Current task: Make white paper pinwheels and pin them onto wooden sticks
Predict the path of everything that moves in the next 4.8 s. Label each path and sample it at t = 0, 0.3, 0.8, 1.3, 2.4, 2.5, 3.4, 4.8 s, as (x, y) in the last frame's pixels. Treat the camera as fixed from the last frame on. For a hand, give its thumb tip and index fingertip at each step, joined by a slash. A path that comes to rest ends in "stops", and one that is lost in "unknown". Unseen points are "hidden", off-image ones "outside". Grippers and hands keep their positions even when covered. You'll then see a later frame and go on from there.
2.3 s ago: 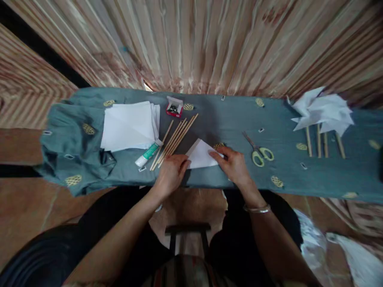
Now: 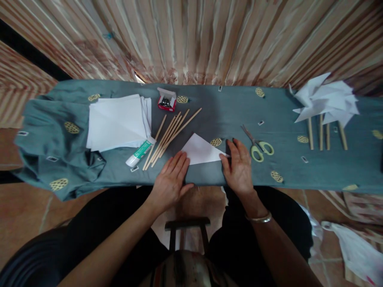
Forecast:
white square paper sheet: (199, 151) (198, 153) (199, 152) (210, 166) (201, 131) (208, 117) (188, 95) (198, 90)
scissors with light green handles: (257, 146) (257, 146) (257, 146) (257, 146) (244, 150) (239, 152) (235, 146) (209, 160)
left hand: (194, 184)/(190, 159) (176, 187)/(175, 165) (177, 175)/(175, 153) (193, 171)/(184, 148) (192, 147)/(183, 135) (196, 137)/(187, 127) (190, 114)/(186, 113) (201, 114)/(194, 119)
right hand: (222, 155)/(227, 140) (234, 155)/(229, 143) (215, 156)/(214, 146) (225, 160)/(223, 160) (249, 155)/(249, 149) (242, 156)/(244, 150) (227, 161)/(226, 146) (205, 169)/(199, 158)

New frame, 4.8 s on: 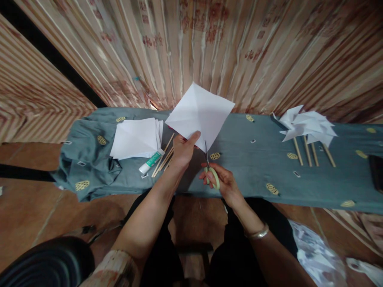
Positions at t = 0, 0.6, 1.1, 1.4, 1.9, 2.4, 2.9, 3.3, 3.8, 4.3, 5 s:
white square paper sheet: (200, 116) (201, 117) (201, 116) (200, 119) (201, 119) (201, 119) (201, 119) (205, 122) (208, 124) (208, 125) (211, 128)
left hand: (202, 131)/(197, 135) (202, 133)/(198, 136) (201, 135)/(198, 138) (202, 138)/(198, 139) (201, 138)/(197, 140) (201, 138)/(197, 141) (201, 139)/(198, 141) (204, 141)/(201, 142) (206, 143)/(203, 144) (207, 144)/(204, 143) (209, 146)/(205, 143)

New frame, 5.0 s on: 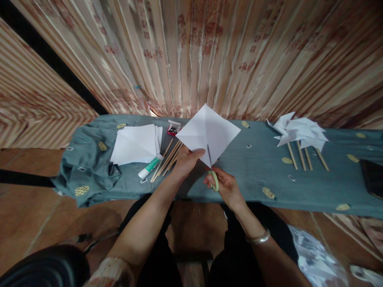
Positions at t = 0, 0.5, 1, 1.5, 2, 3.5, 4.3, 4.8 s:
white square paper sheet: (208, 134) (208, 135) (209, 136) (210, 138) (210, 139) (226, 157) (200, 133) (200, 133)
scissors with light green handles: (212, 170) (212, 170) (213, 169) (214, 169) (214, 170) (253, 162) (228, 171) (213, 180)
left hand: (206, 151)/(203, 149) (207, 152)/(202, 149) (208, 153)/(204, 152) (209, 154)/(204, 155) (208, 155)/(205, 154) (206, 154)/(202, 149) (191, 136)/(186, 130) (189, 135)/(187, 130)
right hand: (206, 176)/(204, 172) (206, 176)/(206, 172) (207, 174)/(209, 176) (208, 174)/(209, 179) (208, 173)/(210, 178) (240, 161)/(244, 163) (224, 176)/(217, 170) (207, 189)/(203, 182)

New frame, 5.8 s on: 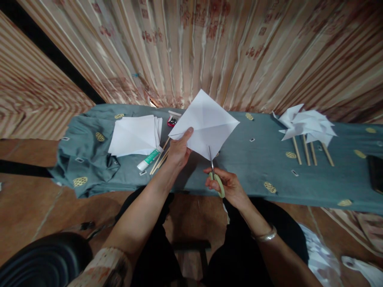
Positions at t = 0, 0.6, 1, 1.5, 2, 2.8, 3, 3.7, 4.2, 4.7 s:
white square paper sheet: (203, 127) (203, 125) (202, 125) (202, 125) (204, 128) (210, 132) (210, 132) (214, 135) stops
left hand: (193, 129)/(192, 126) (191, 129)/(192, 125) (191, 128)/(191, 125) (191, 128)/(190, 124) (194, 130)/(194, 128) (199, 133)/(196, 129) (199, 133)/(196, 129) (204, 135)/(199, 130) stops
right hand: (208, 182)/(204, 174) (206, 182)/(204, 174) (205, 182)/(204, 174) (204, 181)/(205, 174) (204, 179)/(205, 174) (207, 177)/(206, 172) (206, 178)/(206, 173) (208, 174)/(210, 172) stops

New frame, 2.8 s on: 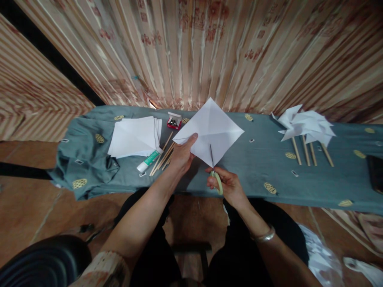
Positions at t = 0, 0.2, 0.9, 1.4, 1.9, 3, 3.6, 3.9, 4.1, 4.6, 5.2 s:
white square paper sheet: (209, 133) (209, 133) (214, 137) (213, 137) (213, 137) (192, 124) (217, 163) (230, 145) (220, 146) (191, 124) (197, 126)
scissors with light green handles: (214, 171) (214, 171) (217, 170) (216, 169) (216, 170) (220, 180) (246, 160) (255, 151) (245, 152) (218, 169) (215, 171)
left hand: (198, 134)/(195, 131) (199, 134)/(196, 130) (203, 136)/(199, 132) (203, 136)/(197, 131) (204, 138)/(199, 132) (182, 126)/(178, 122) (211, 154)/(206, 149) (215, 151)/(218, 152) (223, 157)/(220, 152) (188, 131)/(182, 123) (192, 132)/(187, 128)
right hand: (206, 178)/(205, 174) (206, 180)/(206, 174) (208, 175)/(210, 173) (206, 177)/(210, 173) (208, 176)/(210, 173) (213, 190)/(213, 183) (232, 168)/(234, 161) (237, 155)/(243, 153) (228, 156)/(235, 151) (210, 174)/(209, 171) (208, 176)/(205, 175)

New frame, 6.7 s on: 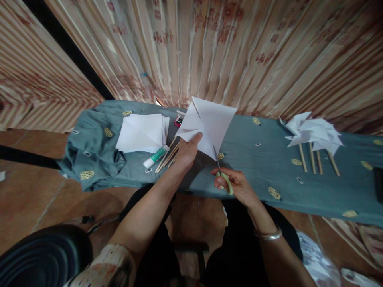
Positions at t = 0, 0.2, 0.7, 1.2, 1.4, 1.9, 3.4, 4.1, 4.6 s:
white square paper sheet: (206, 128) (207, 127) (207, 127) (209, 130) (212, 131) (211, 130) (218, 138) stops
left hand: (204, 134)/(200, 129) (208, 136)/(201, 128) (209, 138)/(203, 133) (210, 140)/(204, 134) (211, 142)/(205, 131) (211, 142)/(204, 131) (218, 149)/(211, 143) stops
right hand: (215, 179)/(212, 176) (214, 180)/(212, 176) (214, 180)/(212, 176) (214, 179)/(211, 176) (215, 179)/(212, 176) (213, 179)/(212, 175) (214, 175)/(216, 178) stops

